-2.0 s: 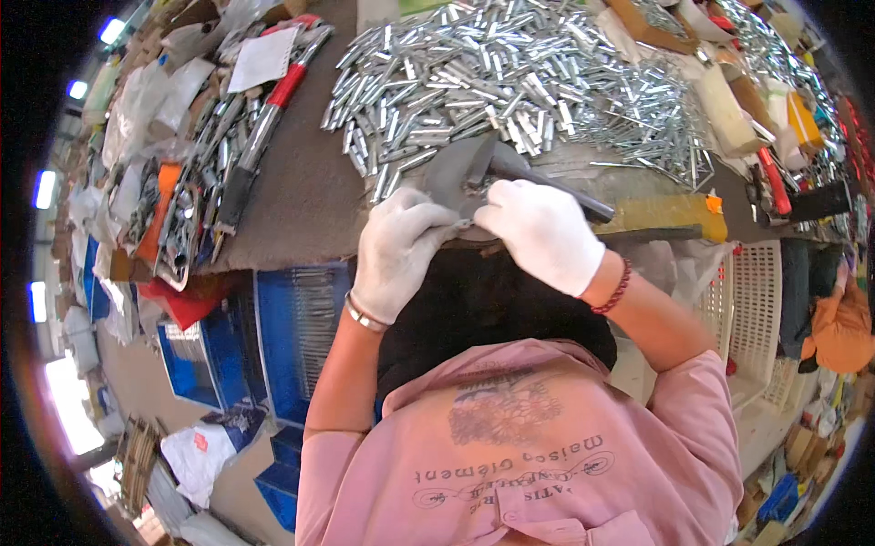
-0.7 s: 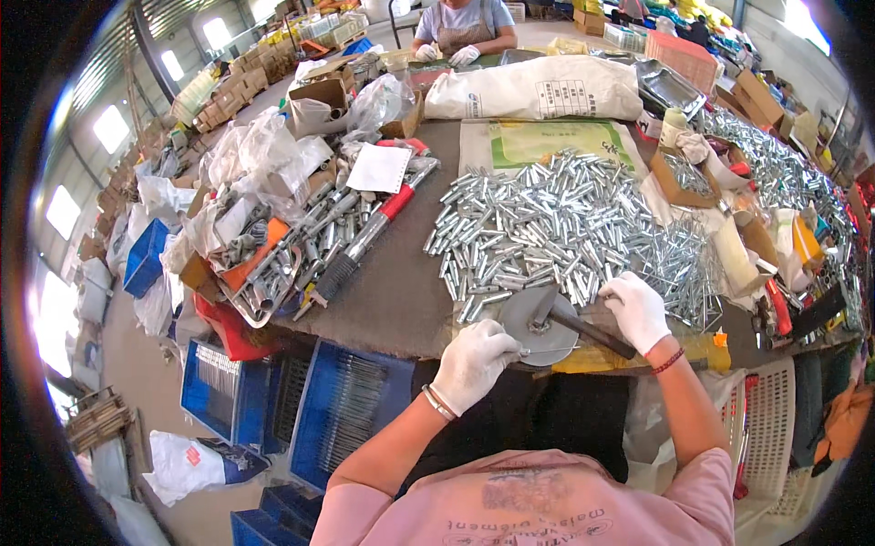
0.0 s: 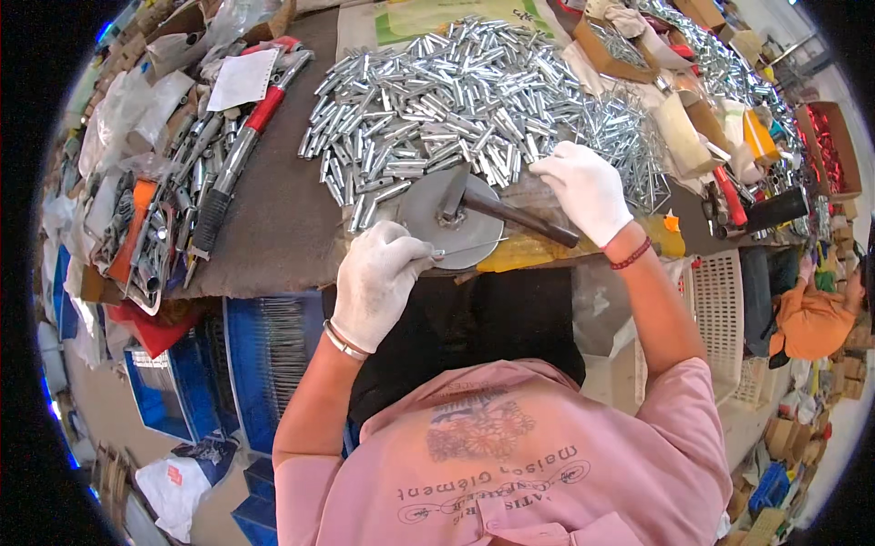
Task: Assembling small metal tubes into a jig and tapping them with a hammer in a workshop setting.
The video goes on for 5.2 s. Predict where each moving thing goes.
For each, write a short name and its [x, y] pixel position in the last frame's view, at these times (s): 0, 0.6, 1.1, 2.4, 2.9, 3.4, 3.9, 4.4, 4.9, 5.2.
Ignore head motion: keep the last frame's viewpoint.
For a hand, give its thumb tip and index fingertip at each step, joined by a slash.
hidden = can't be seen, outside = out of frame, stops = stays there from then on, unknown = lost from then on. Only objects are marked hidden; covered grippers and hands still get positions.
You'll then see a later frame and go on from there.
short silver metal tube: [435, 254] [438, 251] [439, 250] [438, 252] [435, 248] [403, 265] [279, 329] hidden hidden hidden
thin metal rod: [468, 248] [475, 243] [450, 250] [476, 248] [461, 283] [432, 306] [300, 335] hidden hidden hidden
left hand: [425, 264]/[422, 258] [429, 260]/[426, 253] [427, 259]/[425, 250] [427, 263]/[425, 251] [416, 272]/[412, 232] [417, 287]/[387, 253] [287, 327]/[276, 328] [283, 300]/[275, 307] [317, 244]/[306, 229] [397, 196]/[396, 186]
right hand: [546, 176]/[540, 171] [514, 203]/[513, 193] [455, 247]/[457, 243] [509, 232]/[492, 199] [472, 309]/[468, 302] [446, 333]/[437, 314] [516, 235]/[502, 207] [530, 239]/[515, 218] [494, 248]/[482, 235] [486, 249]/[472, 242]

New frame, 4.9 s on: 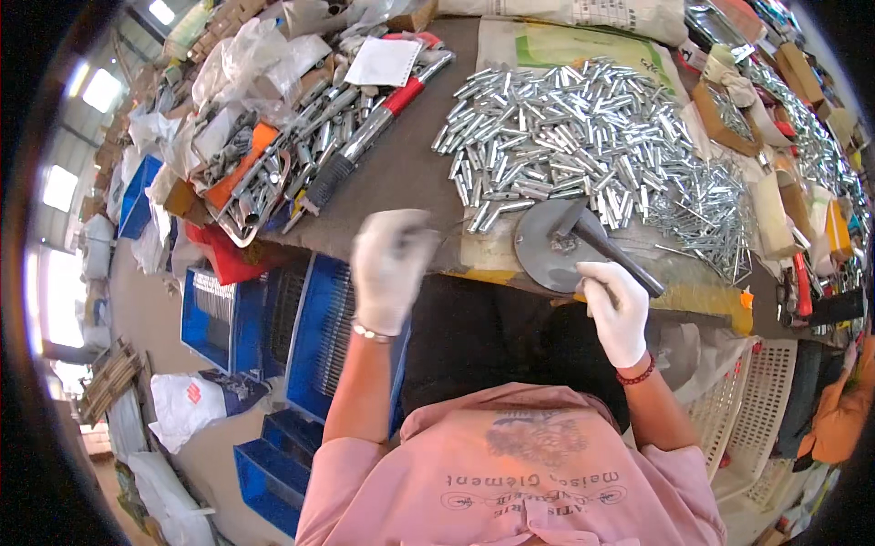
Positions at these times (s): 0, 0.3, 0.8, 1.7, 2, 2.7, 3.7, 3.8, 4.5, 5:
short silver metal tube: hidden hidden [441, 191] [435, 199] [434, 199] [436, 201] [507, 235] [531, 269] [539, 266] [545, 272]
thin metal rod: hidden hidden hidden hidden hidden hidden hidden [587, 269] [556, 270] [554, 276]
left hand: [426, 238]/[421, 221] [509, 215]/[511, 205] [447, 208]/[445, 187] [429, 207]/[422, 184] [428, 208]/[420, 184] [428, 214]/[419, 185] [487, 249]/[500, 230] [515, 275]/[531, 260] [528, 271]/[530, 259] [529, 277]/[536, 269]
right hand: [586, 284]/[578, 270] [579, 283]/[570, 274] [575, 291]/[570, 280] [678, 267]/[664, 272] [672, 270]/[662, 273] [674, 271]/[662, 275] [648, 257]/[646, 254] [606, 280]/[602, 274] [577, 277]/[574, 275] [570, 278]/[564, 275]

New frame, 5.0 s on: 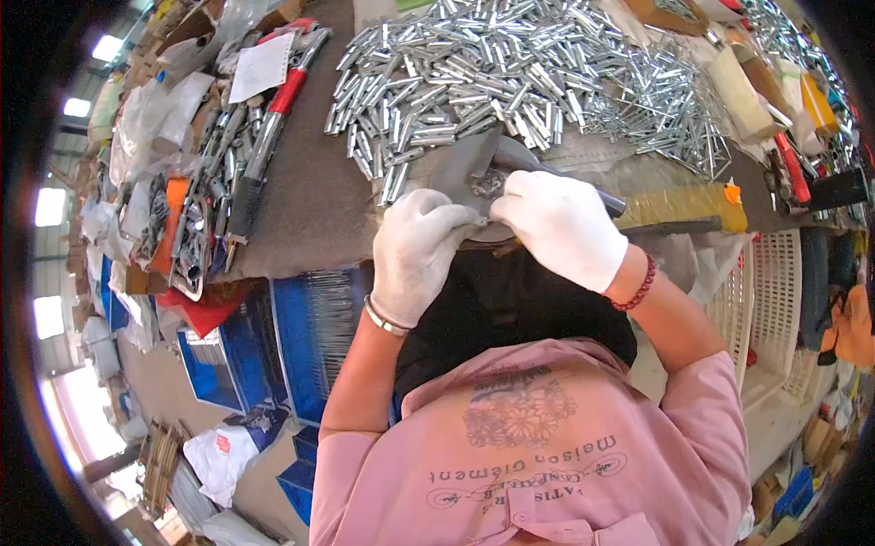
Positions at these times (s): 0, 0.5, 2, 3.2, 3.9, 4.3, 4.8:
short silver metal tube: [480, 221] [472, 227] [479, 224] [476, 225] [473, 225] [470, 223] [425, 235]
thin metal rod: [492, 222] [513, 217] [493, 224] [517, 224] [515, 222] [498, 258] [464, 293]
left hand: [465, 231]/[468, 221] [465, 235]/[464, 226] [466, 233]/[468, 229] [471, 231]/[468, 225] [465, 235]/[462, 223] [452, 242]/[448, 210] [434, 265]/[406, 227]
right hand: [512, 219]/[503, 218] [626, 151]/[621, 147] [507, 213]/[504, 211] [551, 188]/[531, 156] [550, 192]/[537, 167] [515, 279]/[509, 273] [504, 292]/[488, 252]

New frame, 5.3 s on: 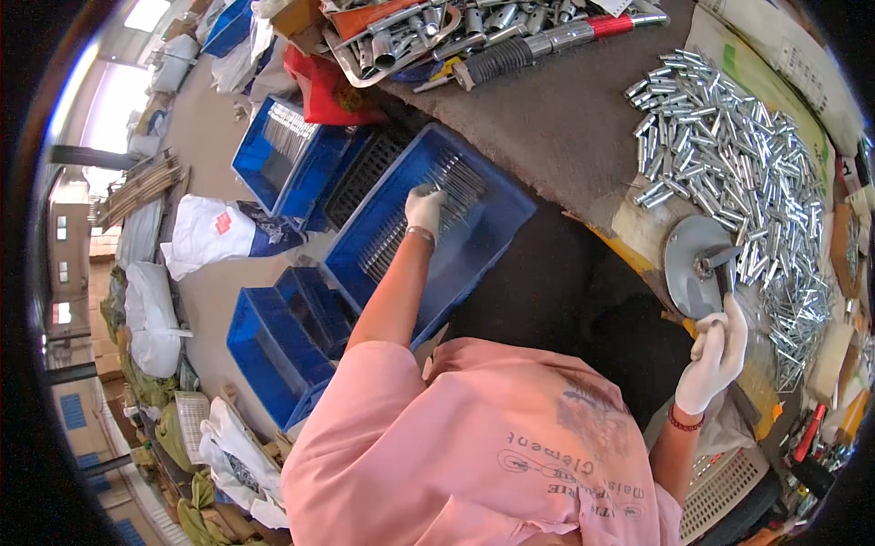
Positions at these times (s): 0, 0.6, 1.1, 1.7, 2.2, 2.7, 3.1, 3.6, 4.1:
short silver metal tube: [648, 192] [648, 192] [637, 185] [677, 270] [672, 275] stops
left hand: [443, 193]/[435, 186] [396, 165]/[386, 168] [636, 196]/[635, 180] [660, 255]/[678, 246] [650, 274]/[659, 266] stops
right hand: [718, 323]/[726, 293] [696, 322]/[700, 295] [690, 338]/[695, 328] [770, 332]/[771, 332] [705, 315]/[704, 310] [699, 313]/[700, 308] [697, 313]/[693, 302] [758, 328]/[760, 322] [756, 308]/[756, 308]

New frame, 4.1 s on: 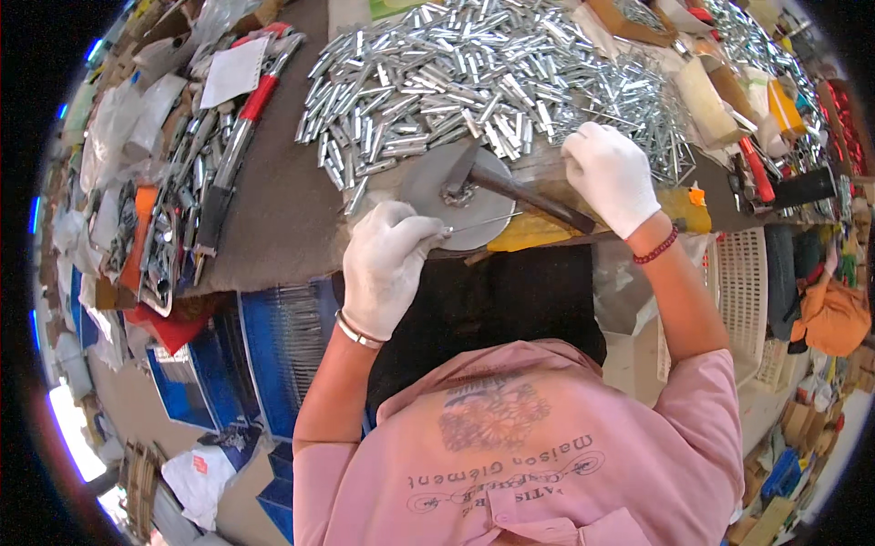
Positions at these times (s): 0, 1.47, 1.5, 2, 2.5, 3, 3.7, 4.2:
hammer with dark handle: [511, 191] [494, 231] [495, 232] [503, 182] stops
short silver metal tube: [443, 231] [438, 225] [438, 228] [444, 232] [431, 238] [303, 318] hidden hidden
thin metal rod: [485, 221] [478, 224] [478, 226] [475, 237] [458, 281] [338, 326] hidden hidden
left hand: [435, 242]/[433, 233] [436, 242]/[432, 231] [434, 242]/[431, 231] [435, 245]/[433, 230] [437, 264]/[408, 223] [309, 322]/[299, 320] [264, 331]/[258, 338] [354, 201]/[344, 169]
right hand: [575, 154]/[574, 155] [532, 251]/[495, 224] [528, 255]/[485, 230] [500, 249]/[508, 240] [469, 306]/[462, 293] [524, 220]/[493, 186] [507, 229]/[476, 204] [500, 271]/[495, 257]

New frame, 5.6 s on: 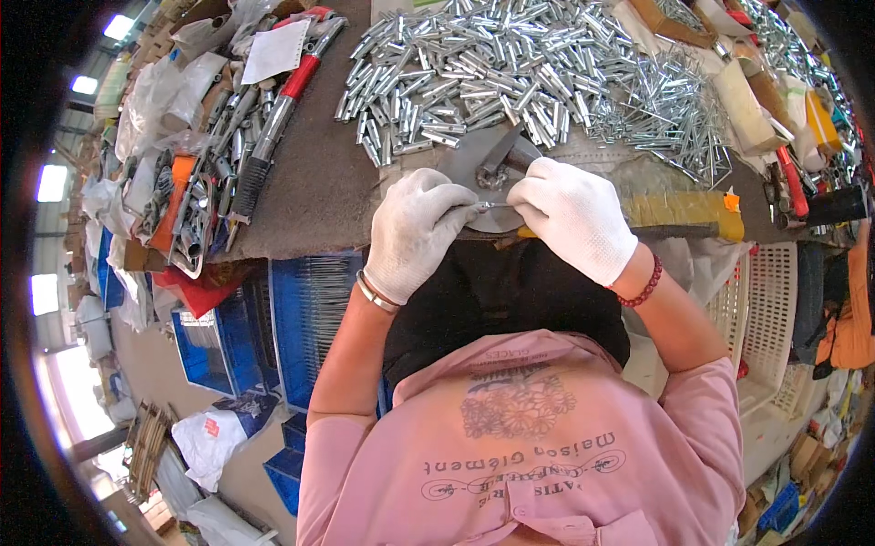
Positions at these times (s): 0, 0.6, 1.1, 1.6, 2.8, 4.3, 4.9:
hammer with dark handle: [526, 162] [526, 162] [526, 162] [526, 162] [535, 188] [524, 165] [524, 165]
short silver metal tube: [479, 207] [475, 214] [482, 212] [477, 208] [481, 213] [325, 305] hidden
thin metal rod: [500, 206] [516, 209] [523, 206] [495, 208] [520, 211] [360, 313] hidden
left hand: [470, 216]/[467, 207] [470, 222]/[466, 213] [469, 221]/[471, 211] [470, 220]/[471, 212] [473, 224]/[472, 211] [333, 307]/[325, 304] [314, 296]/[308, 303]
right hand: [524, 204]/[521, 205] [602, 159]/[599, 154] [593, 151]/[589, 145] [496, 205]/[498, 204] [561, 215]/[531, 178] [564, 195]/[554, 161] [562, 207]/[547, 176]

